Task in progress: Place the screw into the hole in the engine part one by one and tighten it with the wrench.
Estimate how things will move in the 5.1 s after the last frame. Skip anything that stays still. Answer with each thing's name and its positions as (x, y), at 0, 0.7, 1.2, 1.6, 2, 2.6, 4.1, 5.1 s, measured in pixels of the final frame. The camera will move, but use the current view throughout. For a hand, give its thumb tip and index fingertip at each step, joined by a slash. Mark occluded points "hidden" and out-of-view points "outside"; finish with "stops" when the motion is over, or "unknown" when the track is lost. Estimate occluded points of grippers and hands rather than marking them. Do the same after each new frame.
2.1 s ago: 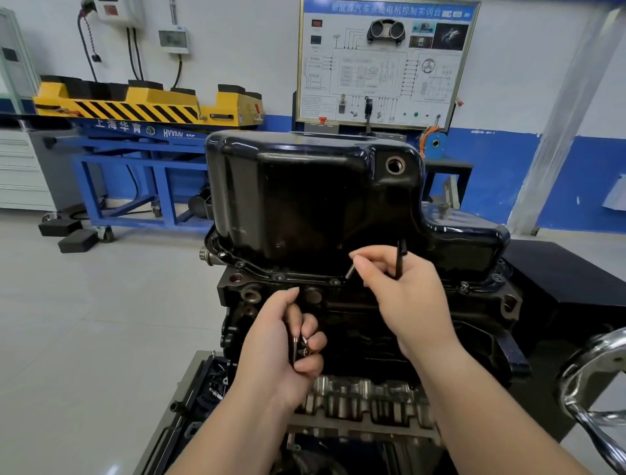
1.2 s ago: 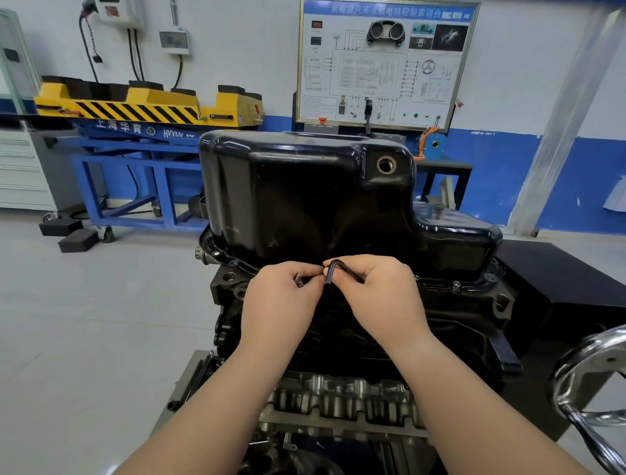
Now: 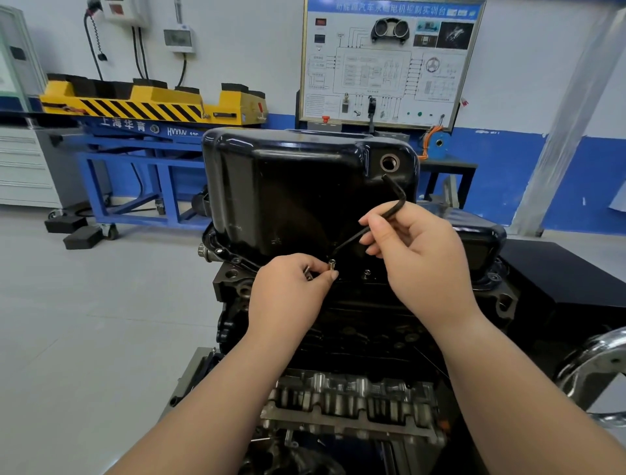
black hex wrench: (373, 225) (371, 224) (360, 207) (356, 200) (348, 209) (342, 210) (338, 222) (358, 218)
left hand: (336, 266)/(334, 269) (336, 267)/(336, 269) (330, 265)/(334, 269) (338, 265)/(337, 269) (337, 266)/(336, 273) (337, 266)/(336, 270) (338, 266)/(326, 286) (339, 266)/(330, 282)
right hand: (374, 213)/(357, 220) (373, 211)/(358, 219) (354, 199)/(346, 212) (340, 198)/(346, 215) (344, 216)/(326, 206) (331, 224)/(332, 218) (332, 235)/(325, 214) (346, 214)/(332, 192)

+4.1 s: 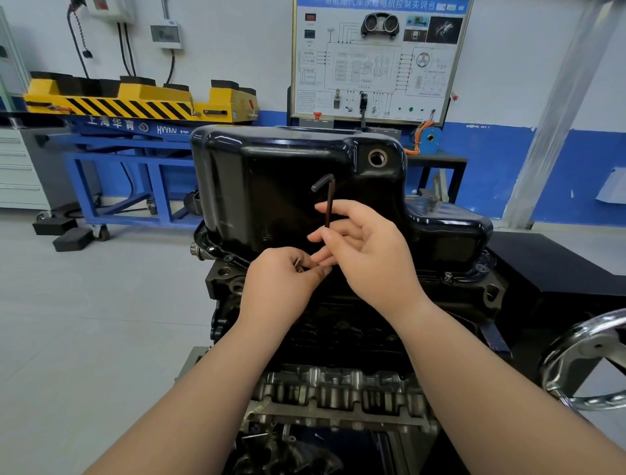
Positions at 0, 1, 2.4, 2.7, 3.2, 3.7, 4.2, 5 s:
black hex wrench: (328, 217) (347, 214) (343, 194) (335, 202) (335, 204) (339, 207) (332, 205) (330, 211)
bunch of silver screws: (298, 265) (299, 267) (300, 267) (300, 267) (299, 268) (298, 270) (298, 256) (295, 246)
left hand: (329, 261)/(317, 281) (331, 261)/(322, 277) (332, 263)/(323, 274) (331, 263)/(323, 273) (331, 263)/(323, 273) (331, 263)/(323, 273) (328, 250)/(323, 265) (329, 250)/(329, 255)
right hand: (323, 231)/(314, 210) (335, 210)/(321, 189) (325, 200)/(329, 201) (329, 209)/(313, 203) (317, 214)/(326, 214) (320, 216)/(331, 221) (320, 216)/(322, 208) (324, 220)/(309, 202)

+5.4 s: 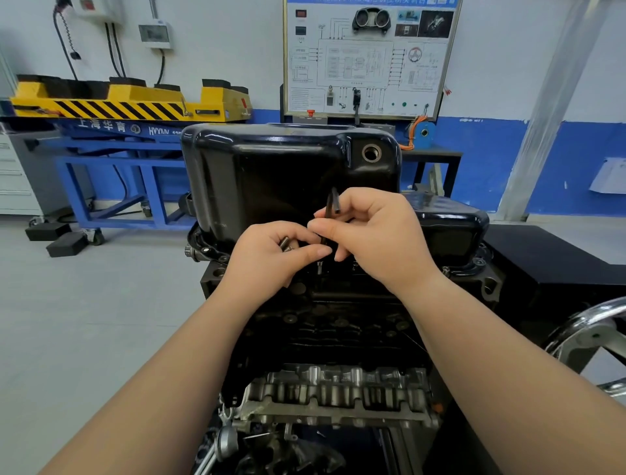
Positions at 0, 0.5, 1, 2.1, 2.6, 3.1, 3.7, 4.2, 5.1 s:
right hand: (311, 223)/(319, 225) (323, 217)/(310, 215) (319, 221)/(301, 216) (312, 227)/(328, 227) (313, 222)/(324, 225) (321, 217)/(312, 215) (322, 217)/(314, 212) (321, 224)/(309, 215) (308, 232)/(331, 239)

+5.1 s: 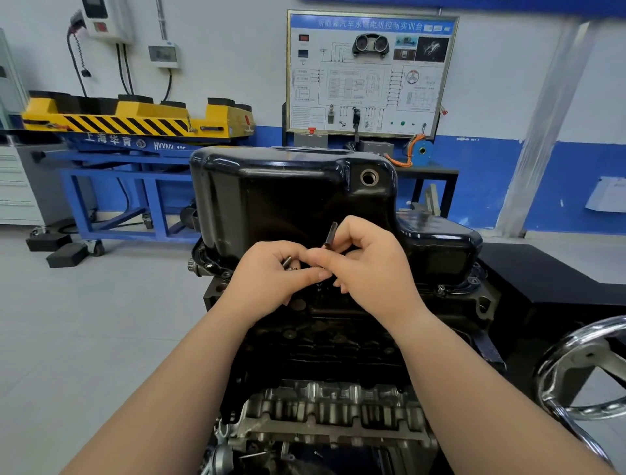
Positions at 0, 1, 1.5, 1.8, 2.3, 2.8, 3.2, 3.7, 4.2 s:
black hex wrench: (329, 240) (328, 235) (328, 238) (323, 230) (324, 230) (319, 231) (318, 224) (338, 216) (305, 271)
bunch of silver screws: (288, 262) (288, 264) (290, 264) (287, 263) (287, 263) (287, 263) (288, 264) (288, 263) (254, 316)
left hand: (329, 269)/(324, 269) (327, 270)/(325, 267) (326, 268)/(324, 271) (327, 268)/(323, 273) (326, 269)/(318, 278) (325, 268)/(315, 274) (324, 267)/(319, 273) (330, 259)/(322, 272) (257, 278)/(277, 278)
right hand: (308, 251)/(330, 258) (316, 246)/(312, 244) (314, 248)/(319, 259) (314, 239)/(309, 215) (317, 223)/(302, 199) (310, 222)/(309, 219) (305, 221)/(305, 224) (321, 214)/(299, 230) (264, 278)/(262, 288)

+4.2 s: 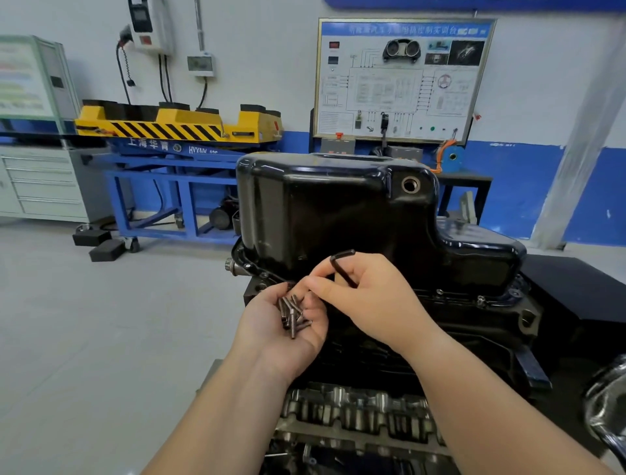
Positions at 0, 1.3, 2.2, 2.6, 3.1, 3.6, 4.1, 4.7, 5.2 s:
black hex wrench: (345, 275) (349, 303) (319, 275) (354, 222) (335, 243) (334, 245) (311, 229) (317, 228) (320, 232)
bunch of silver screws: (292, 316) (299, 340) (274, 275) (270, 277) (275, 283) (275, 282) (273, 273) (274, 265) (272, 275)
silver screw: hidden (318, 297) (297, 267) (293, 272) (297, 275) (295, 275) (295, 273) (302, 276) (301, 279)
left hand: (295, 280)/(317, 281) (307, 303)/(309, 307) (302, 272)/(304, 273) (301, 274)/(297, 281) (303, 276)/(301, 281) (301, 276)/(300, 283) (304, 275)/(298, 283) (305, 273)/(306, 275) (305, 272)/(305, 274)
right hand: (306, 280)/(303, 290) (308, 307)/(308, 307) (297, 268)/(289, 251) (342, 226)/(320, 241) (340, 232)/(322, 237) (341, 233)/(323, 241) (311, 211)/(302, 229) (317, 208)/(308, 228) (320, 211)/(310, 230)

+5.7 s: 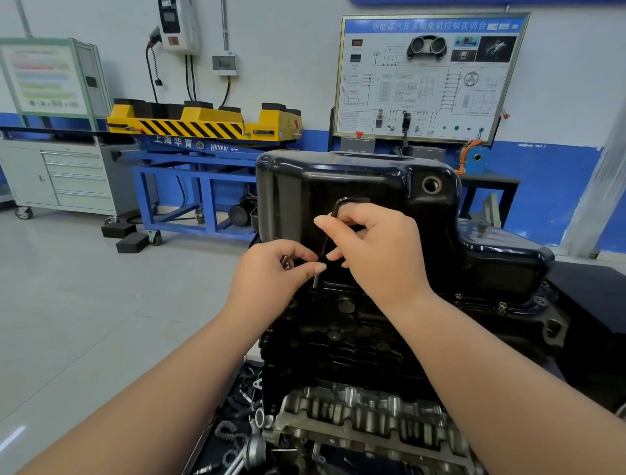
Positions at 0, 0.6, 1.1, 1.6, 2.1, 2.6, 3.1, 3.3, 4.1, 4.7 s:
bunch of silver screws: (287, 262) (285, 259) (288, 260) (290, 260) (290, 257) (287, 257) (285, 253) (287, 256) (292, 255) (290, 248)
right hand: (320, 215)/(323, 233) (315, 231)/(307, 232) (313, 231)/(313, 231) (308, 235)/(323, 238) (310, 237)/(312, 237) (312, 237)/(308, 234) (320, 237)/(302, 227) (308, 240)/(316, 241) (311, 240)/(309, 236) (304, 236)/(315, 236)

